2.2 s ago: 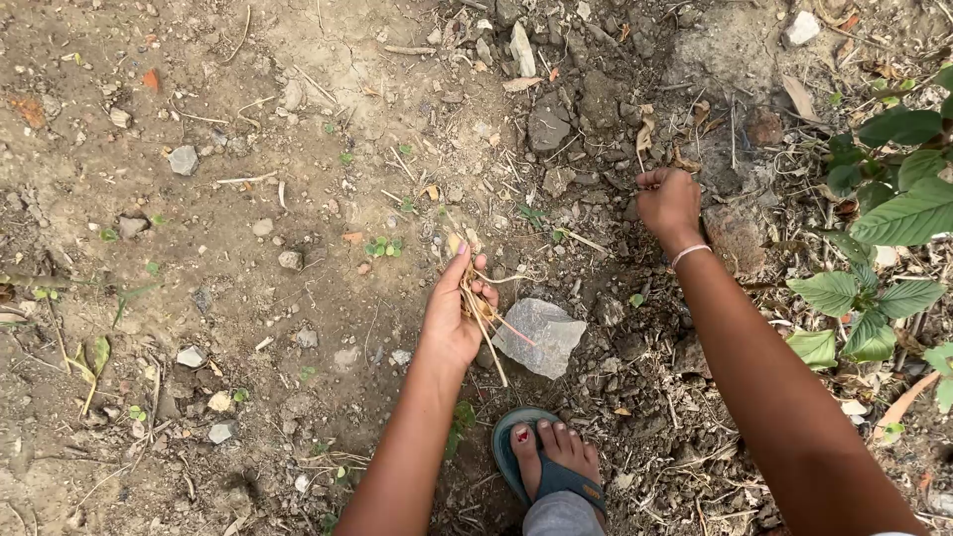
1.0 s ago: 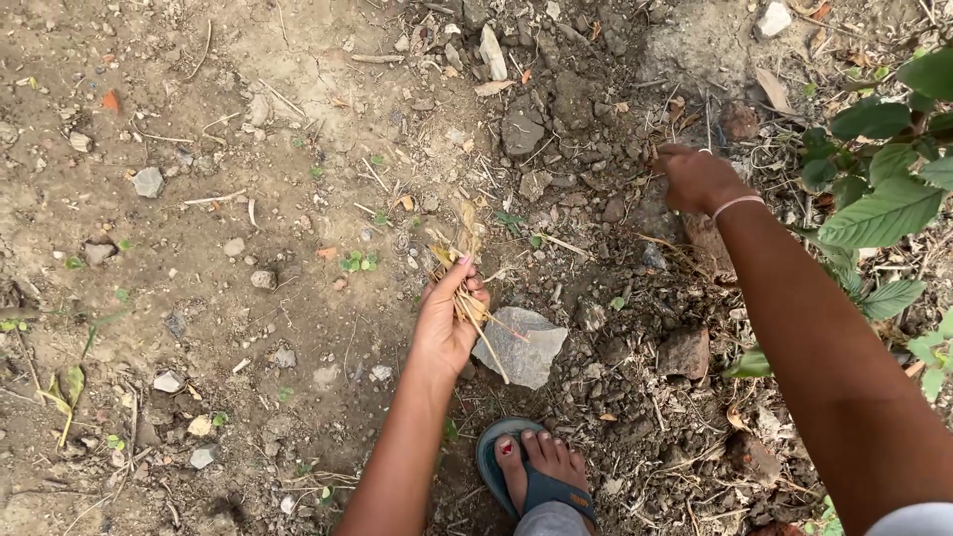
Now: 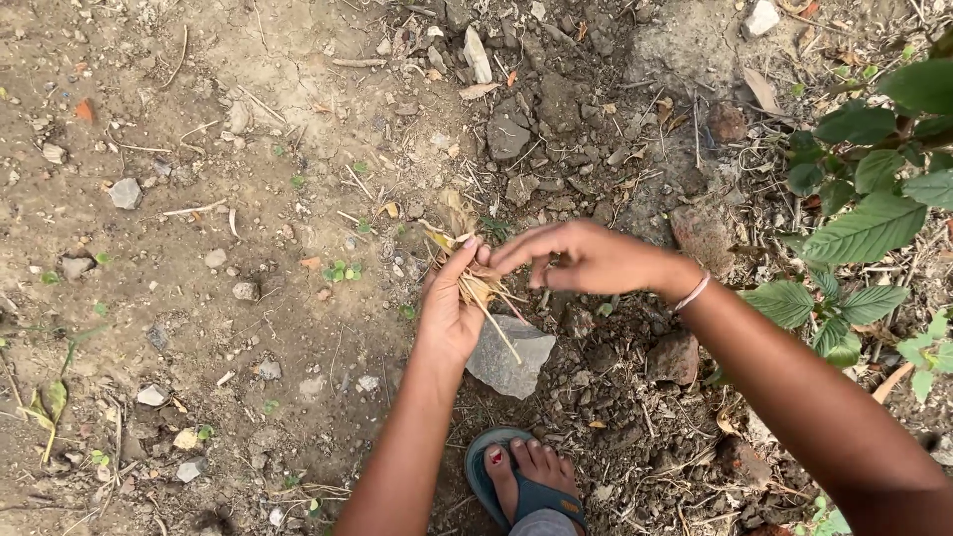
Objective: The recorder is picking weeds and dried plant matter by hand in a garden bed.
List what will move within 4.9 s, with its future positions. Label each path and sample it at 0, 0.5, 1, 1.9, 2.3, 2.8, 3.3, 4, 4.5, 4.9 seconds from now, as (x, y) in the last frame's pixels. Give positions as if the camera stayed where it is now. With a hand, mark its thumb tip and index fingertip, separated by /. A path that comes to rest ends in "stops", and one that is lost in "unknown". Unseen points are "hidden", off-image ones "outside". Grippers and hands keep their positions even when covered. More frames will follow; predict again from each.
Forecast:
bundle of dried stems and leaves: (472, 275) (459, 270) (458, 268) (468, 268) (468, 271) (473, 272) (451, 277) (385, 281) (305, 280) (323, 273)
left hand: (469, 243)/(472, 240) (453, 243)/(458, 245) (455, 243)/(461, 247) (468, 243)/(471, 242) (463, 241)/(468, 243) (466, 240)/(471, 241) (432, 237)/(447, 242) (361, 238)/(373, 234) (283, 237)/(295, 236) (312, 237)/(316, 239)
right hand: (541, 280)/(500, 270) (654, 168)/(672, 145) (656, 164)/(673, 160) (601, 175)/(587, 156) (649, 186)/(645, 152) (600, 184)/(582, 162) (487, 277)/(457, 249) (455, 272)/(479, 276) (476, 295)/(463, 283) (513, 301)/(501, 287)

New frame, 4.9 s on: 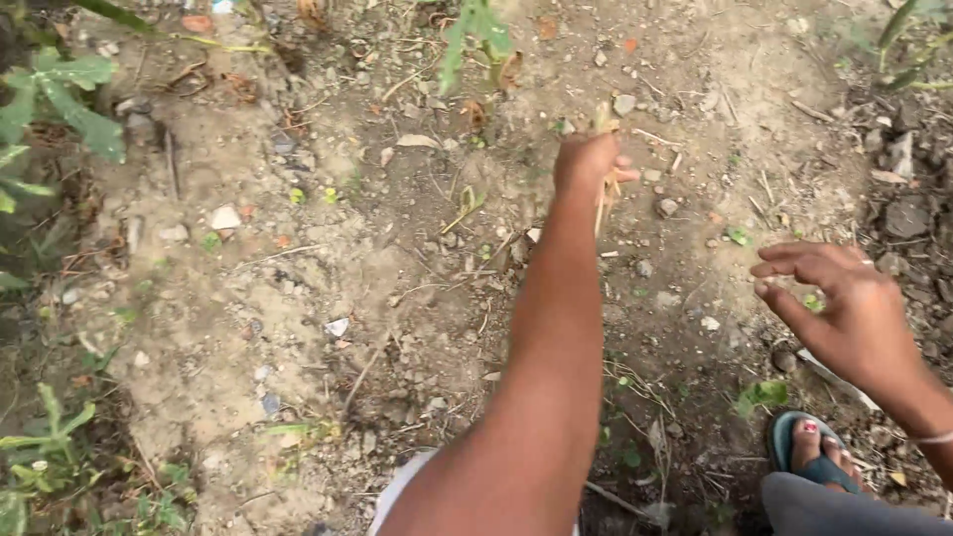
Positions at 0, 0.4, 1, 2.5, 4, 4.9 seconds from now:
bundle of dried stems and leaves: (606, 167) (594, 137) (313, 186) (207, 131) (271, 163) (240, 164)
wilted yellow-green leaf with stalk: (466, 207) (466, 207) (466, 207) (466, 207) (183, 102) (130, 84)
left hand: (625, 132)/(622, 138) (612, 120)/(616, 126) (312, 164)/(321, 166) (217, 109)/(209, 126) (264, 136)/(275, 146) (221, 145)/(236, 154)

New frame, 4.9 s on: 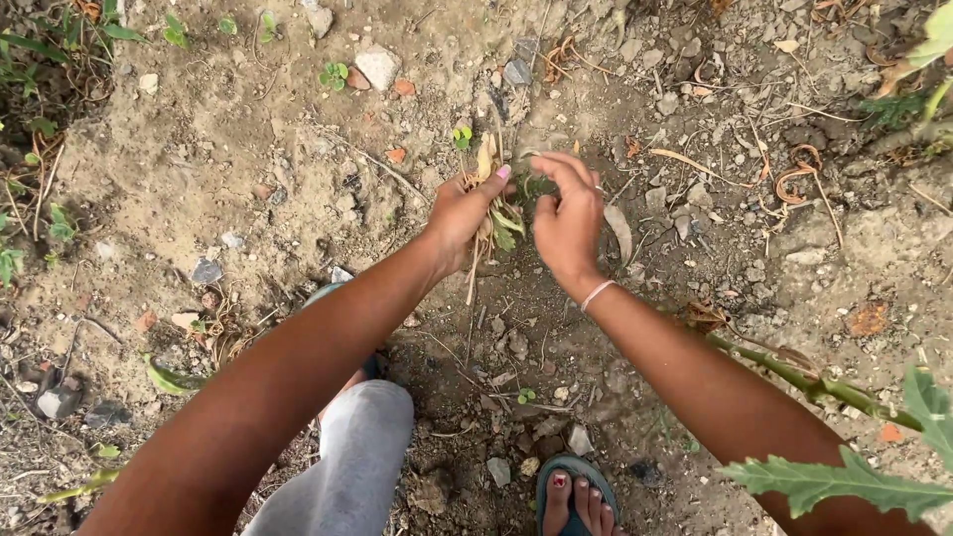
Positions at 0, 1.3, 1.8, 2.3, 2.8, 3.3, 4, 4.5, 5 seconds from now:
bundle of dried stems and leaves: (491, 197) (512, 178) (533, 188) (631, 229) (658, 218) (660, 211) (667, 212) (655, 210) (654, 211)
wilted yellow-green leaf with stalk: (505, 225) (537, 200) (566, 215) (661, 261) (693, 248) (704, 235) (705, 243) (699, 241) (694, 243)
curled orange-brown dried leaf with stalk: (797, 176) (797, 176) (797, 176) (797, 176) (797, 176) (797, 176) (797, 176) (797, 176) (829, 168)
left hand: (502, 170)/(503, 177) (526, 167)/(524, 164) (553, 167)/(554, 176) (658, 210)/(650, 212) (684, 204)/(677, 206) (684, 193)/(671, 195) (703, 204)/(678, 198) (689, 199)/(663, 196) (687, 202)/(667, 200)
right hand: (554, 199)/(534, 166) (598, 172)/(643, 141) (537, 229)/(568, 180) (697, 421)/(676, 413) (814, 237)/(819, 233) (809, 226)/(806, 230) (805, 201)/(804, 202) (874, 238)/(871, 238) (865, 233)/(869, 235)

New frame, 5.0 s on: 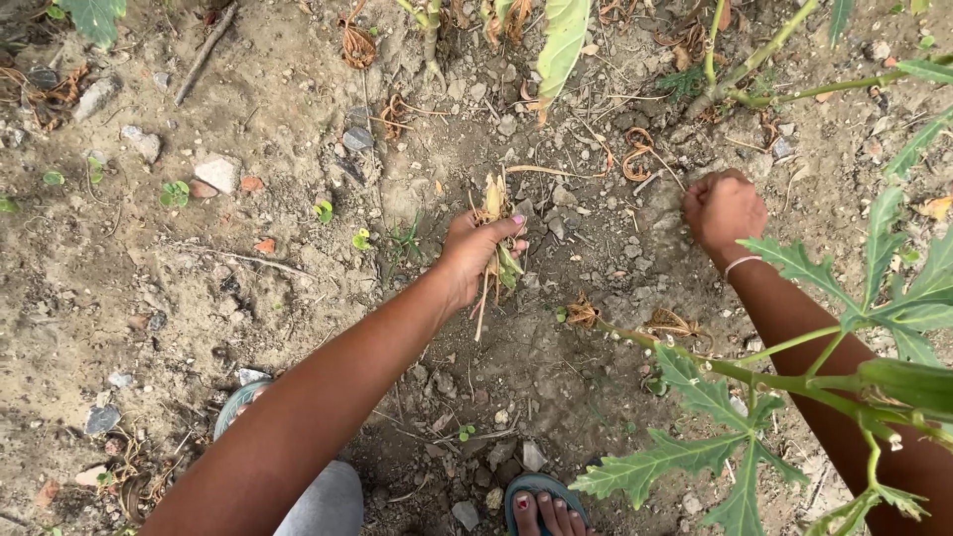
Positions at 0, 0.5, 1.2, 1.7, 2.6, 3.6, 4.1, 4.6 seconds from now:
bundle of dried stems and leaves: (497, 235) (507, 214) (527, 232) (435, 235) (382, 271) (452, 352) (451, 236) (464, 224)
wilted yellow-green leaf with stalk: (506, 266) (513, 252) (529, 270) (444, 263) hidden hidden hidden hidden
curled orange-brown dried leaf with stalk: (637, 155) (546, 230) (541, 249) (475, 270) hidden hidden hidden hidden
left hand: (519, 221)/(508, 221) (537, 205)/(520, 190) (555, 222)/(553, 214) (450, 206)/(451, 218) (393, 246)/(411, 248) (372, 126)/(381, 111) (418, 147)/(419, 142) (437, 228)/(440, 227)
right hand: (692, 199)/(695, 200) (607, 245)/(610, 248) (565, 244)/(557, 234) (706, 322)/(702, 316) (383, 268)/(385, 228) (446, 342)/(445, 325) (459, 232)/(456, 223) (497, 212)/(477, 197)

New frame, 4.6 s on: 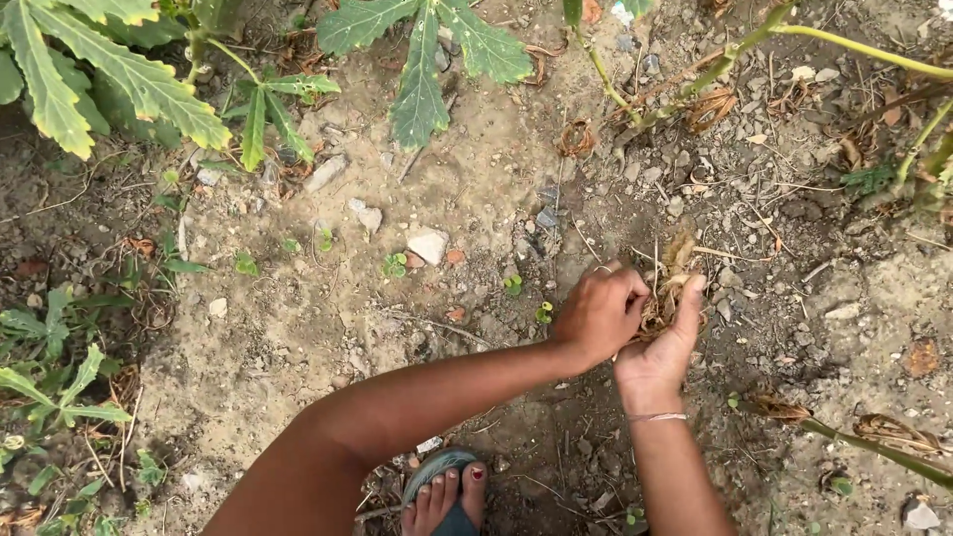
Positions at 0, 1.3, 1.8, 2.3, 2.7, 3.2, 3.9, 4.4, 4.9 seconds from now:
bundle of dried stems and leaves: (666, 295) (659, 290) (605, 251) (497, 275) (481, 246) (381, 262) (424, 249) (425, 247) (356, 268)
left hand: (638, 298)/(641, 298) (651, 274)/(650, 268) (554, 232)/(567, 225) (287, 193)/(310, 139) (312, 186)/(303, 179) (351, 284)/(354, 267) (281, 202)/(299, 174) (285, 218)/(293, 202) (339, 326)/(307, 278)
right hand: (711, 287)/(678, 268) (687, 272)/(667, 267) (612, 233)/(607, 233) (488, 258)/(494, 254) (468, 229)/(476, 227) (378, 245)/(377, 241) (417, 217)/(416, 223) (419, 219)/(419, 227) (352, 241)/(341, 244)

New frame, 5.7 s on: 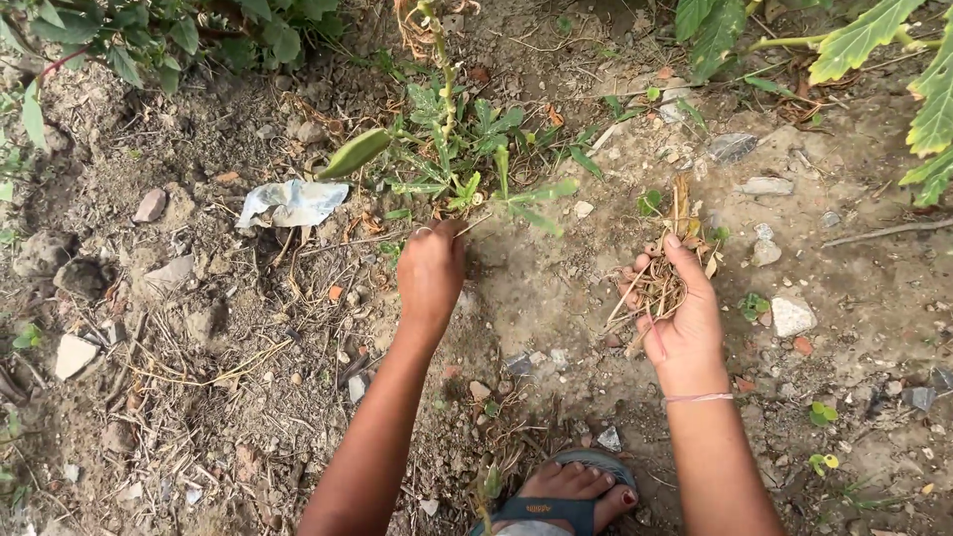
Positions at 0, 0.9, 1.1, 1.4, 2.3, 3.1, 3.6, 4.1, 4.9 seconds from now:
bundle of dried stems and leaves: (667, 275) (593, 297) (594, 296) (591, 294) (611, 284) (609, 273) (605, 277) (603, 279) (602, 285)
left hand: (462, 237)/(467, 227) (429, 245)/(431, 234) (424, 247)/(427, 230) (441, 247)/(446, 235) (435, 240)/(425, 235) (570, 295)/(568, 282) (411, 228)/(421, 219) (424, 227)/(429, 228) (553, 291)/(549, 282)
right hand: (673, 243)/(665, 249) (592, 265)/(586, 273) (595, 264)/(591, 269) (593, 264)/(588, 269) (607, 264)/(606, 267) (594, 267)/(597, 263) (599, 265)/(601, 267) stops

